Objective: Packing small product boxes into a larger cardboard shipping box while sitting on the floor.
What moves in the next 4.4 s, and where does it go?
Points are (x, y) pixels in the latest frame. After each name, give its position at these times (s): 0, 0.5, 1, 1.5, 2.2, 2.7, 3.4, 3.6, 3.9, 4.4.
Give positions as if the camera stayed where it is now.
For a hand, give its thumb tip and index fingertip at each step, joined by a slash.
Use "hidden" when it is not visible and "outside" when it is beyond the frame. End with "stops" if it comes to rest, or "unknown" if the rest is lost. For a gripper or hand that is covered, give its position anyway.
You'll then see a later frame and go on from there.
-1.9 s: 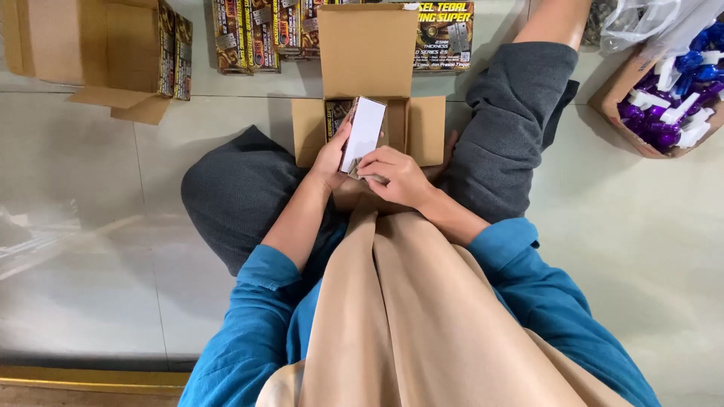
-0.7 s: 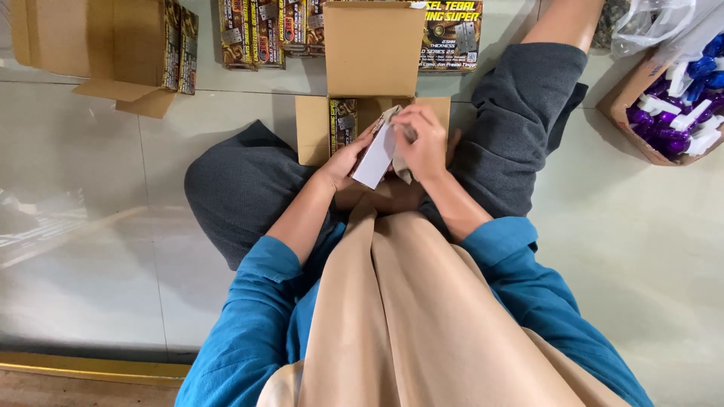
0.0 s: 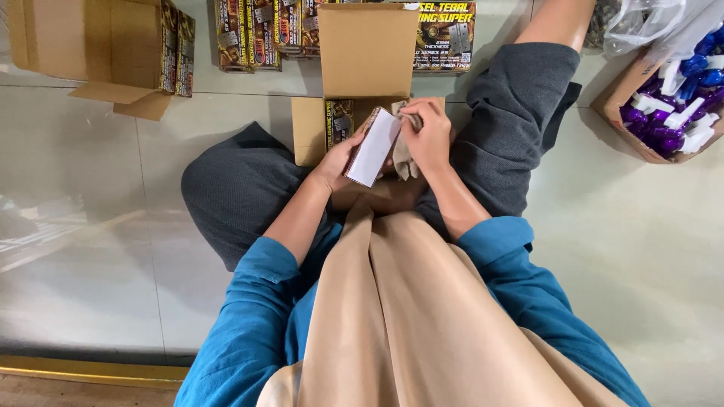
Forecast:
small printed hinge box with white back: (372, 147) (376, 140) (370, 136) (373, 136) (371, 130) stops
beige wiping cloth: (404, 149) (403, 199) (405, 183) (397, 182) (399, 177) (396, 177) (400, 169) (394, 167) (323, 119) (287, 112)
left hand: (366, 135)/(375, 118) (372, 146)/(374, 112) (364, 133)/(354, 97) (368, 149)/(354, 106) (359, 175)/(365, 168) (363, 182)/(365, 169) (362, 174)/(362, 156) (303, 115)/(310, 95) (250, 62)/(214, 59) (260, 61)/(229, 60)
right hand: (408, 117)/(403, 110) (359, 168)/(387, 140) (376, 143)/(387, 132) (384, 147)/(390, 133) (376, 141)/(388, 132) (376, 136)/(391, 133) (370, 136)/(386, 141) (356, 130)/(365, 137) (305, 89)/(308, 105) (271, 83)/(277, 90)

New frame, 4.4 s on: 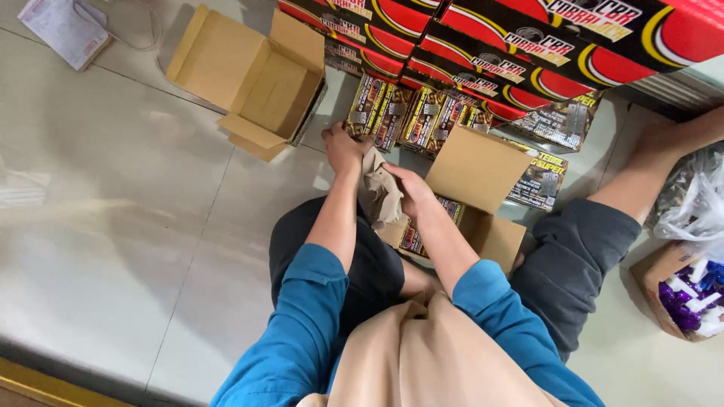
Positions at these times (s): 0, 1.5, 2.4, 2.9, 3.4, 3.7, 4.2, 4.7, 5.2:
small printed hinge box with white back: (366, 105) (371, 105) (392, 140) (452, 250) (455, 246) (454, 235) (454, 234) (457, 237) (461, 241)
beige wiping cloth: (381, 190) (367, 181) (403, 201) (462, 291) (510, 269) (514, 250) (455, 275) (452, 274) (467, 265)
left hand: (371, 139)/(340, 125) (362, 127)/(353, 127) (376, 159)/(372, 156) (455, 261)/(443, 246) (483, 255)/(451, 228) (455, 233)/(453, 222) (444, 221)/(463, 232) (448, 223)/(462, 240) (451, 227)/(462, 244)
right hand: (381, 164)/(376, 167) (369, 160)/(365, 143) (416, 182)/(403, 178) (449, 279)/(463, 249) (511, 260)/(522, 236) (513, 244)/(525, 220) (455, 280)/(448, 272) (452, 280)/(448, 279) (468, 257)/(465, 264)

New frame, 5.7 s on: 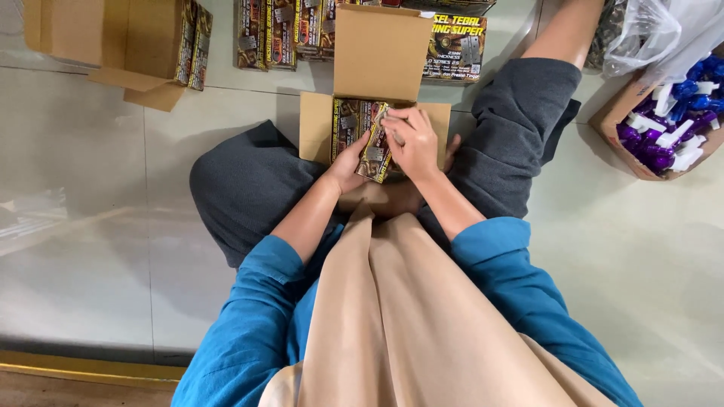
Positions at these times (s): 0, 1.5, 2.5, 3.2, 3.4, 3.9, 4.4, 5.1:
small printed hinge box with white back: (379, 145) (376, 140) (375, 130) (372, 147) (371, 151) (370, 150) (368, 149) (366, 143)
beige wiping cloth: (391, 130) (398, 137) (371, 158) (397, 124) (389, 122) (391, 125) (388, 129) (379, 153)
left hand: (369, 127)/(389, 141) (365, 126)/(382, 136) (364, 124)/(383, 131) (374, 128)/(369, 129) (387, 125)/(376, 129) (381, 123)/(377, 127) (364, 126)/(366, 136) (363, 118)/(359, 133)
right hand: (389, 125)/(383, 125) (396, 129)/(391, 127) (367, 148)/(363, 147) (399, 122)/(395, 116) (390, 125)/(384, 123) (390, 124)/(383, 122) (386, 129)/(377, 129) (377, 146)/(369, 144)

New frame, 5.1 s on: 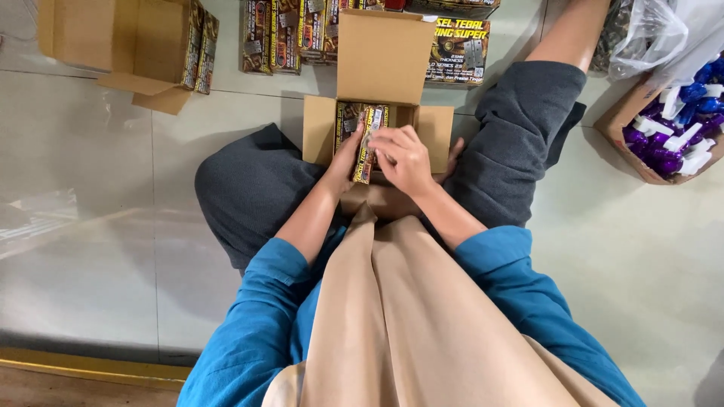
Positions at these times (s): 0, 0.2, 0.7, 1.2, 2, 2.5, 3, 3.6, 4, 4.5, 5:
small printed hinge box with white back: (366, 145) (360, 143) (359, 143) (355, 141) (371, 166) (373, 159) (370, 142) (367, 144) (369, 145) (363, 155) (354, 147)
beige wiping cloth: (379, 154) (365, 172) (365, 172) (359, 178) (392, 135) (405, 155) (402, 145) (371, 142) (372, 144) (392, 168) (367, 166)
left hand: (363, 119)/(360, 135) (357, 118)/(373, 132) (349, 120)/(374, 121) (341, 112)/(365, 132) (378, 165)/(380, 145) (381, 163)/(383, 150) (376, 150)/(371, 123) (374, 155)/(373, 118) (377, 157)/(378, 121) (359, 126)/(348, 124) (342, 122)/(359, 131)
right hand: (377, 147)/(369, 145) (363, 180)/(356, 181) (363, 182)/(357, 183) (364, 187)/(357, 188) (395, 132)/(384, 128) (399, 130)/(391, 119) (395, 121)/(386, 113) (375, 153)/(365, 149) (377, 155)/(365, 151) (386, 144)/(382, 133) (369, 172)/(360, 167)

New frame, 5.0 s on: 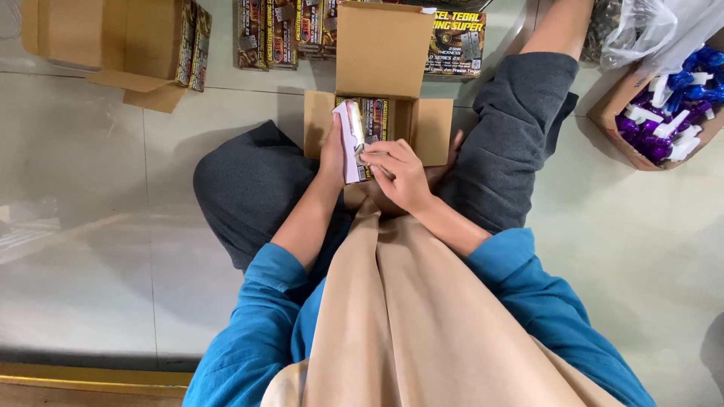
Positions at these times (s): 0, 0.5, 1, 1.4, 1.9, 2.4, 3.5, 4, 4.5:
small printed hinge box with white back: (353, 141) (359, 143) (362, 145) (357, 148) (361, 135) (358, 137) (346, 123) (344, 121) (356, 119)
beige wiping cloth: (369, 159) (369, 139) (378, 124) (366, 141) (375, 135) (373, 147) (371, 137) (372, 119) (361, 156)
left hand: (340, 117)/(357, 126) (353, 112)/(378, 119) (357, 110)/(374, 139) (356, 109)/(385, 119) (359, 112)/(375, 107) (357, 119)/(363, 114) (339, 118)/(354, 104) (338, 112)/(354, 108) (336, 106)/(355, 96)
right hand: (371, 165)/(362, 160) (373, 146)/(362, 144) (382, 130)/(369, 131) (372, 145)/(364, 140) (380, 138)/(367, 135) (377, 147)/(363, 144) (357, 149)/(343, 149) (379, 122)/(364, 131) (376, 156)/(366, 162)

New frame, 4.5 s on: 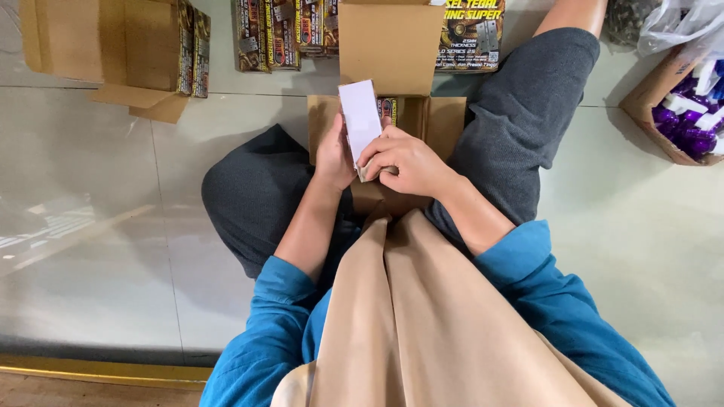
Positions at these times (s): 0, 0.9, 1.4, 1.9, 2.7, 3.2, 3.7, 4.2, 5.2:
small printed hinge box with white back: (362, 124) (367, 136) (355, 128) (368, 139) (362, 133) (369, 139) (368, 138) (376, 151) (411, 128)
beige wiping cloth: (365, 172) (376, 125) (355, 177) (376, 142) (344, 181) (383, 120) (394, 134) (418, 145) (443, 164)
left hand: (340, 113)/(361, 100) (352, 123)/(368, 105) (338, 108)/(358, 96) (353, 121)/(369, 107) (351, 111)/(375, 101) (356, 122)/(379, 121) (357, 126)/(369, 107) (372, 157)/(383, 118) (413, 133)/(387, 87)
right hand: (381, 171)/(370, 178) (390, 125)/(373, 131) (367, 171)/(357, 180) (379, 139)/(362, 143) (359, 178)/(348, 187) (394, 122)/(374, 124) (392, 117)/(379, 114) (414, 114)/(392, 105) (417, 122)/(421, 97)

